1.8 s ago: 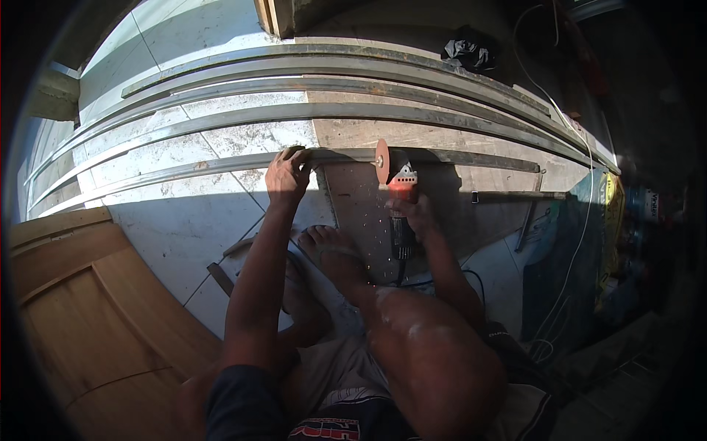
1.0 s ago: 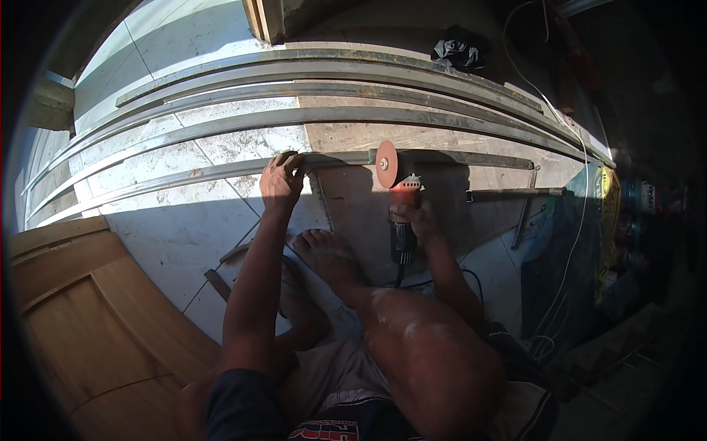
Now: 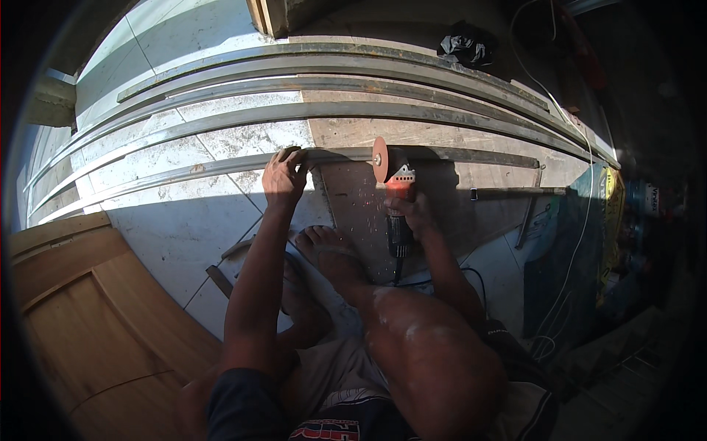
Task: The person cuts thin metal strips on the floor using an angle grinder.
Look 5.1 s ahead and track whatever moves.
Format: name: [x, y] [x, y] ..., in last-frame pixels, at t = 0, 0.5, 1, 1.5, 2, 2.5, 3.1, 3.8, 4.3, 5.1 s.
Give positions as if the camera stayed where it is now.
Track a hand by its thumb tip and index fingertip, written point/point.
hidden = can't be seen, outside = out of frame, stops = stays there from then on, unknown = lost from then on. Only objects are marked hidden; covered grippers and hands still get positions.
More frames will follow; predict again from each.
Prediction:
red and black angle grinder: [399, 194] [397, 194] [408, 202] [482, 256] [508, 280] [510, 266] [524, 289] [530, 296] [526, 284] [524, 279]
long thin metal strip: [313, 155] [313, 155] [314, 153] [292, 145] [299, 153] [321, 144] stops
short rectangular metal tube: [528, 211] [528, 211] [528, 211] [528, 211] [528, 211] [528, 211] [528, 211] [526, 201] [510, 223] [402, 190]
right hand: [388, 203]/[390, 192] [389, 201]/[392, 189] [400, 214]/[400, 201] [475, 271]/[478, 257] [503, 280]/[505, 274] [504, 267]/[503, 262] [521, 292]/[521, 286] [530, 297]/[525, 289] [525, 288]/[523, 280] [517, 284]/[521, 275]

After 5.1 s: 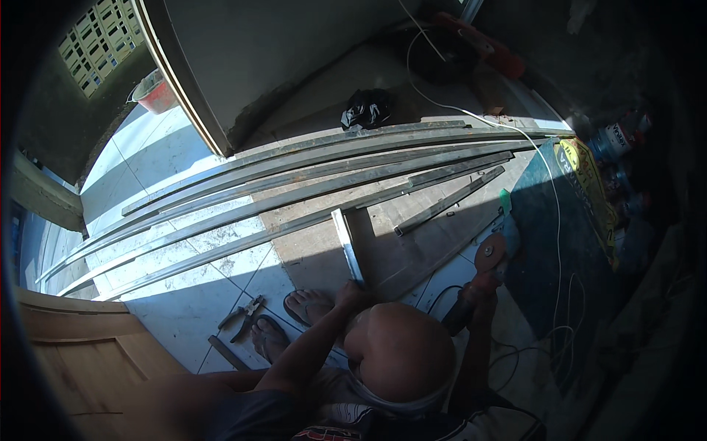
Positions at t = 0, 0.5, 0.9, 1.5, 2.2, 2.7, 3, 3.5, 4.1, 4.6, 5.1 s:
red and black angle grinder: [481, 281] [471, 277] [484, 289] [470, 282] [448, 263] [449, 265] [438, 262] [419, 253] [418, 253] stops
long thin metal strip: [282, 229] [282, 229] [282, 229] [303, 226] [295, 227] [290, 247] [284, 263] [305, 260] stops
short rectangular metal tube: [348, 248] [363, 248] [373, 248] [373, 257] stops
left hand: [373, 291]/[357, 290] [385, 284]/[369, 284] [385, 275]/[371, 282] [303, 234]/[296, 219] [297, 229]/[293, 222] [292, 248]/[285, 241] [285, 262]/[279, 255] [302, 257]/[304, 244] [300, 255]/[305, 243] [311, 254]/[308, 242] [307, 255]/[306, 244]
right hand: [474, 289]/[478, 279] [463, 284]/[467, 276] [473, 294]/[479, 285] [463, 286]/[471, 277] [442, 270]/[447, 259] [443, 272]/[447, 262] [430, 272]/[433, 260] [413, 263]/[415, 252] [412, 262]/[413, 250] stops

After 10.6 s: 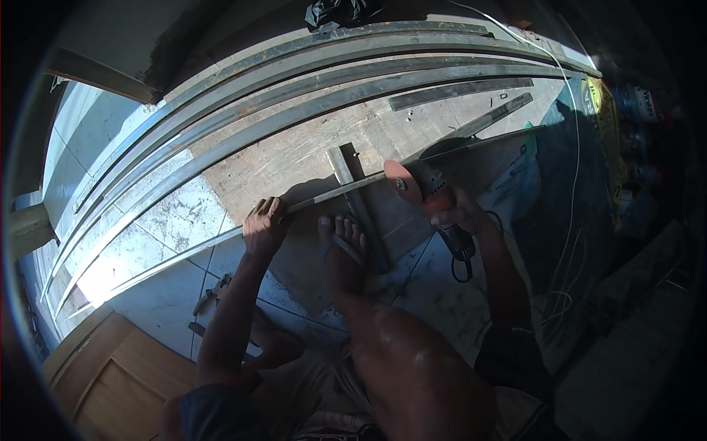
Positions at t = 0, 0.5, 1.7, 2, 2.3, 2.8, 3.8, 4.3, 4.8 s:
red and black angle grinder: [437, 203] [439, 193] [436, 183] [434, 181] [437, 179] [440, 188] [439, 186] stops
right hand: [437, 219]/[432, 196] [438, 213]/[431, 184] [441, 206]/[429, 179] [440, 204]/[431, 179] [442, 204]/[433, 179] [443, 210]/[436, 185] [442, 209]/[433, 183] stops

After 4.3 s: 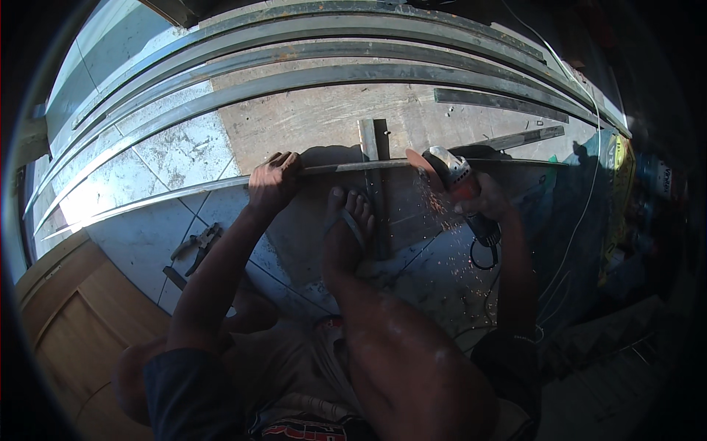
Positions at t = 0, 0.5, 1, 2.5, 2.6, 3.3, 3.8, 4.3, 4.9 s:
right hand: [458, 211]/[454, 180] [460, 210]/[456, 180] [462, 207]/[465, 179] [461, 206]/[468, 178] [461, 205]/[468, 177] [464, 206]/[469, 176] [463, 204]/[468, 177] [462, 203]/[470, 177] [464, 210]/[464, 185]

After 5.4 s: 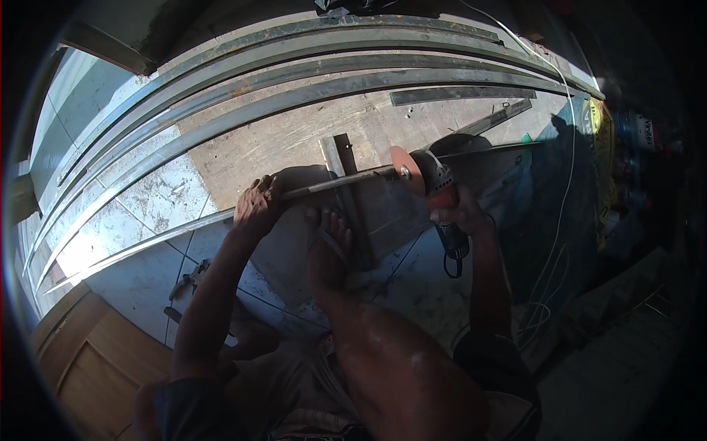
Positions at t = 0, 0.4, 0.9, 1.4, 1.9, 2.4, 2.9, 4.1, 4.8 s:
red and black angle grinder: [440, 197] [432, 216] [416, 207] [415, 206] stops
left hand: [287, 201]/[278, 182] [273, 190]/[271, 172] stops
right hand: [433, 217]/[435, 186] [427, 232]/[426, 208] [409, 224]/[409, 202] [408, 223]/[408, 202] [406, 218]/[407, 196] [404, 215]/[406, 192] [402, 211]/[405, 192] [400, 219]/[402, 198] [399, 218]/[402, 195]

